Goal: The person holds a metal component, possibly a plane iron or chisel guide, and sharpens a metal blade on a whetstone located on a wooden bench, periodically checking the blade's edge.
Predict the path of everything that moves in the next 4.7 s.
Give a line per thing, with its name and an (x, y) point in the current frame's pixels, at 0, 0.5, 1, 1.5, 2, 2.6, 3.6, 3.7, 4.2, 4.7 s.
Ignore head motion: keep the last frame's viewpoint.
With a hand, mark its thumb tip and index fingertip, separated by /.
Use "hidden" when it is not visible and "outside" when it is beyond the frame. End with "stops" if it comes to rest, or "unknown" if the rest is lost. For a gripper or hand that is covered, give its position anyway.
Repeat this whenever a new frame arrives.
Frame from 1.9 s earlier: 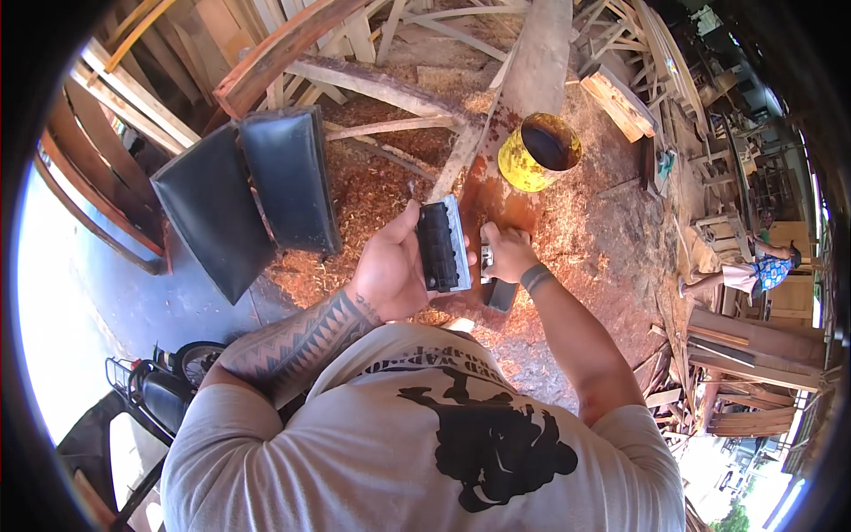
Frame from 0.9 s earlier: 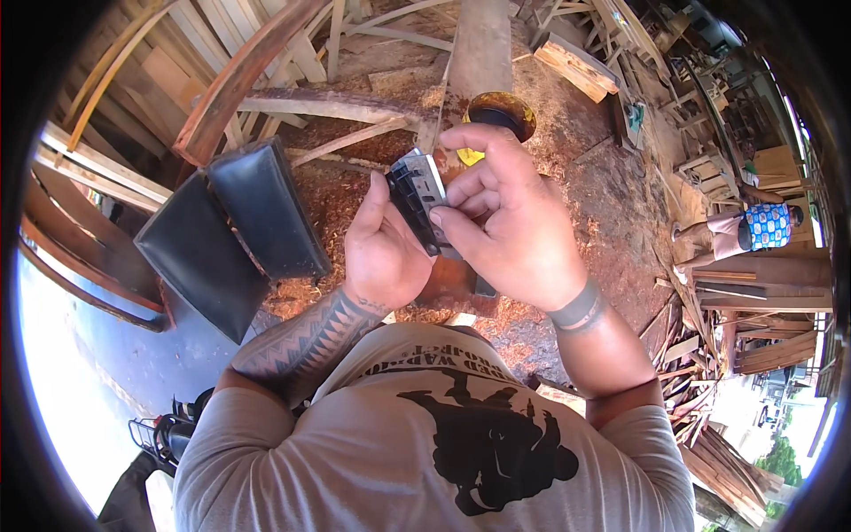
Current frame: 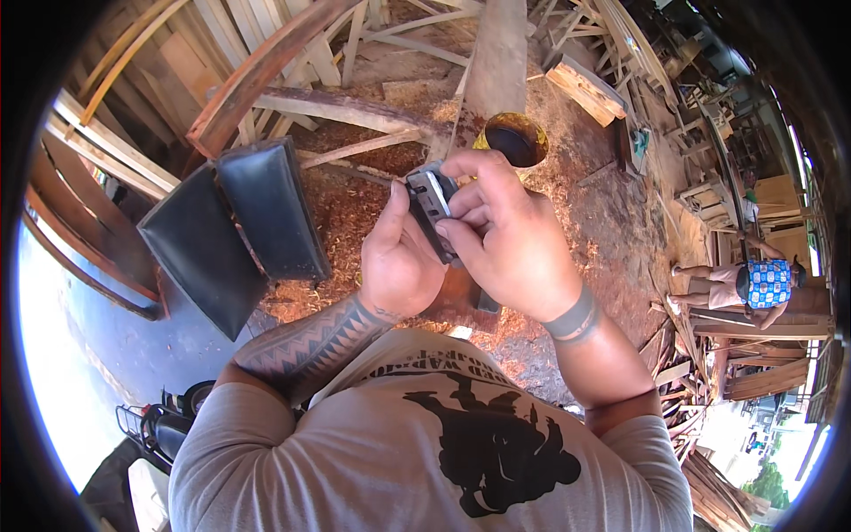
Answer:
black blade sharpening holder: (427, 217) (414, 208) (412, 209) (410, 202) (416, 200) (412, 166) (415, 169) (415, 170) (437, 203) (483, 264)
slotted metal planer blade: (435, 201) (423, 199) (420, 188) (419, 183) (425, 184) (427, 148) (431, 150) (432, 150) (453, 203) (502, 264)
left hand: (387, 180)/(456, 167) (377, 192)/(433, 175) (363, 197)/(425, 165) (373, 189)/(425, 163) (385, 195)/(420, 147) (387, 183)/(378, 159) (386, 187)/(377, 163) (388, 187)/(380, 163) (391, 181)/(400, 157) (450, 222)/(464, 202)
right hand: (448, 230)/(447, 171) (446, 237)/(436, 173) (438, 251)/(432, 197) (438, 239)/(424, 189) (447, 220)/(441, 163) (437, 206)/(434, 150) (439, 220)/(434, 163) (439, 219)/(433, 163) (451, 258)/(460, 148) (463, 329)/(515, 193)

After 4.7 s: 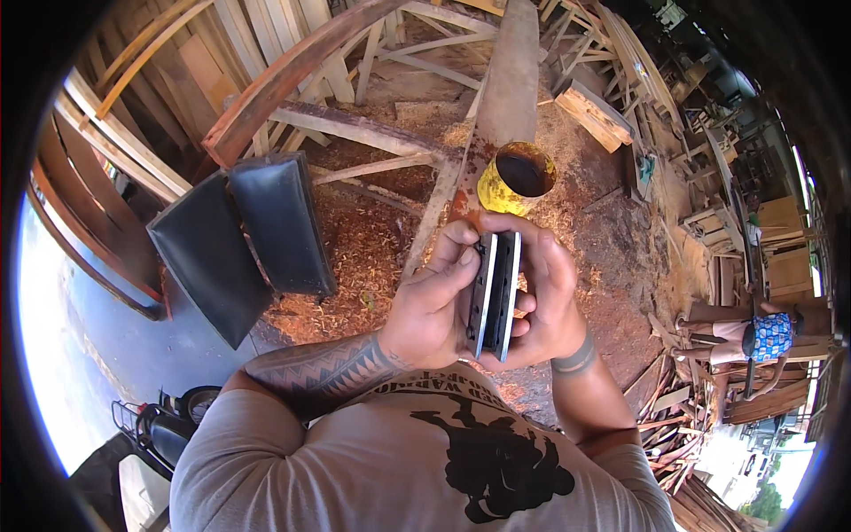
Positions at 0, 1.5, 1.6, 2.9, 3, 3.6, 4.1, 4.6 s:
black blade sharpening holder: (492, 294) (514, 332) (513, 332) (484, 305) (485, 303) (489, 314) (487, 317) (457, 281)
slotted metal planer blade: (509, 295) (530, 334) (530, 334) (500, 305) (500, 304) hidden hidden hidden
left hand: (462, 253)/(476, 234) (489, 298)/(493, 269) (490, 300)/(494, 269) (480, 282)/(503, 289) (479, 274)/(500, 278) (503, 316)/(509, 297) (494, 303)/(506, 296) (439, 237)/(483, 269)
right hand: (470, 354)/(526, 231) (478, 387)/(545, 284) (478, 386)/(543, 285) (465, 370)/(521, 236) (483, 385)/(530, 218) (504, 298)/(483, 267) (492, 288)/(479, 267) (485, 282)/(496, 246)

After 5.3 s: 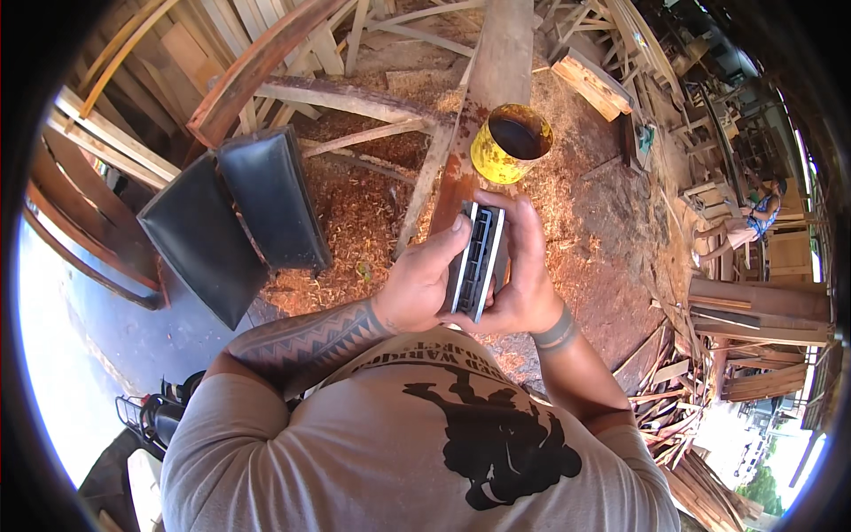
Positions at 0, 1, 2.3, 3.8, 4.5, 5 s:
black blade sharpening holder: (475, 261) (469, 299) (480, 278) (489, 289) (489, 284) (494, 273)
left hand: (452, 214)/(487, 256) (457, 252)/(484, 290) (471, 220)/(502, 259) (489, 245)/(502, 276) (486, 217)/(519, 264) (483, 219)/(521, 249)
right hand: (444, 320)/(513, 195) (498, 279)/(511, 265) (472, 356)/(513, 212) (520, 257)/(514, 256) (531, 239)/(514, 253) (514, 263)/(517, 248)

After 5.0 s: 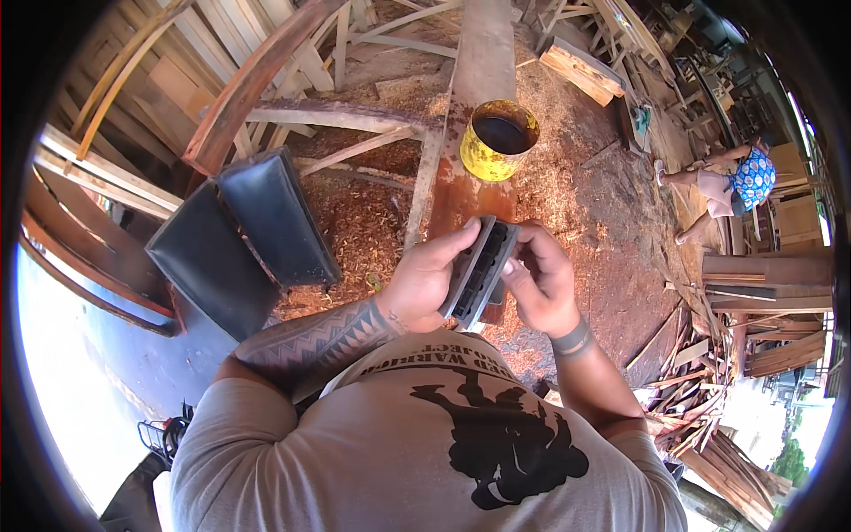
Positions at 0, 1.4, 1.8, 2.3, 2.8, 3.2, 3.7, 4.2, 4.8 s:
black blade sharpening holder: (480, 271) (473, 279) (491, 305) (478, 292) (484, 286) (509, 291) (497, 214) (498, 201) (506, 211)
left hand: (462, 219)/(505, 245) (459, 218)/(479, 280) (474, 252)/(511, 285) (464, 228)/(515, 267) (473, 220)/(501, 270) (507, 247)/(518, 282) (472, 182)/(504, 200) (480, 187)/(505, 190) (463, 189)/(513, 198)
right hand: (499, 259)/(502, 244) (488, 257)/(502, 249) (509, 316)/(507, 242) (514, 286)/(504, 244) (513, 258)/(512, 261) (529, 243)/(508, 250) (548, 227)/(528, 225) (498, 246)/(526, 204) (495, 254)/(545, 188)

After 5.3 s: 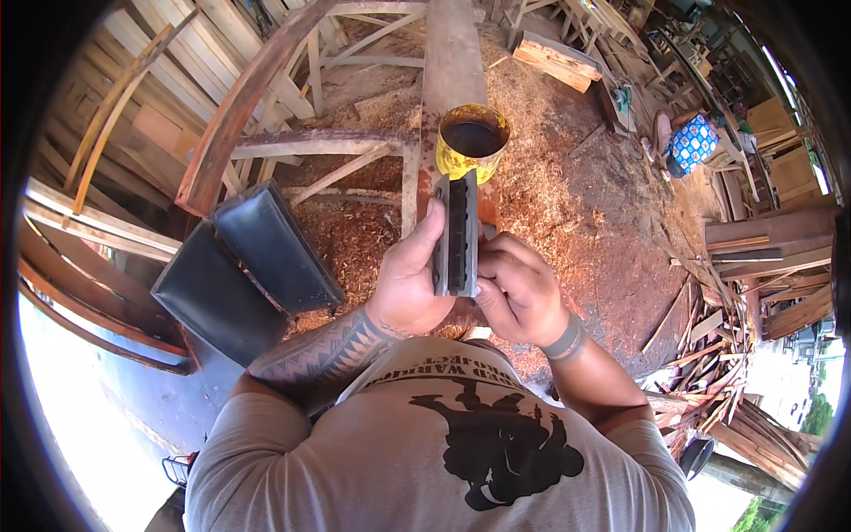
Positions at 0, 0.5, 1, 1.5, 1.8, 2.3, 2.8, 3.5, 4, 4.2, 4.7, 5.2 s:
black blade sharpening holder: (456, 235) (465, 249) (523, 260) (541, 203) (463, 137) (504, 171) (547, 210) (538, 272) (554, 298) (552, 303) (491, 263) (488, 279)
left hand: (418, 204)/(475, 215) (436, 219)/(479, 235) (514, 240)/(535, 243) (503, 171)/(494, 153) (405, 302)/(409, 294) (394, 322)/(394, 311) (451, 344)/(450, 339) (509, 286)/(503, 262) (559, 311)/(542, 293) (555, 315)/(541, 298) (478, 263)/(484, 243) (471, 276)/(482, 258)
right hand: (463, 286)/(467, 272) (474, 287)/(468, 279) (516, 281)/(497, 286) (560, 188)/(517, 194) (462, 135)/(465, 128) (462, 131)/(458, 129) (563, 201)/(524, 196) (561, 256)/(504, 249) (579, 283)/(523, 269) (576, 287)/(523, 275) (488, 279)/(494, 248) (495, 300)/(497, 262)

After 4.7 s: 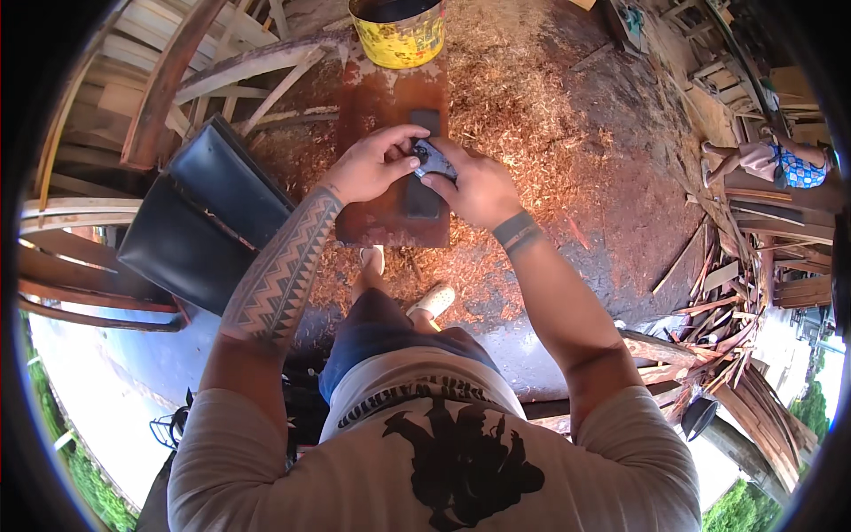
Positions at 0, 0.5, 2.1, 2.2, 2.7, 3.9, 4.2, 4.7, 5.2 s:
black blade sharpening holder: (433, 161) (430, 183) (426, 177) (422, 174) (433, 195) (438, 208) (438, 213) (434, 181) (447, 207)
left hand: (414, 163)/(423, 137) (410, 181)/(423, 156) (397, 171)/(411, 151) (396, 170)/(410, 149) (406, 190)/(418, 167) (413, 208)/(431, 181) (414, 214)/(429, 189) (411, 184)/(427, 158) (418, 208)/(434, 182)
right hand: (428, 183)/(436, 141) (441, 212)/(439, 158) (429, 207)/(434, 163) (429, 200)/(436, 155) (437, 215)/(441, 171) (441, 231)/(440, 184) (439, 228)/(437, 185) (435, 207)/(438, 163) (447, 225)/(449, 181)

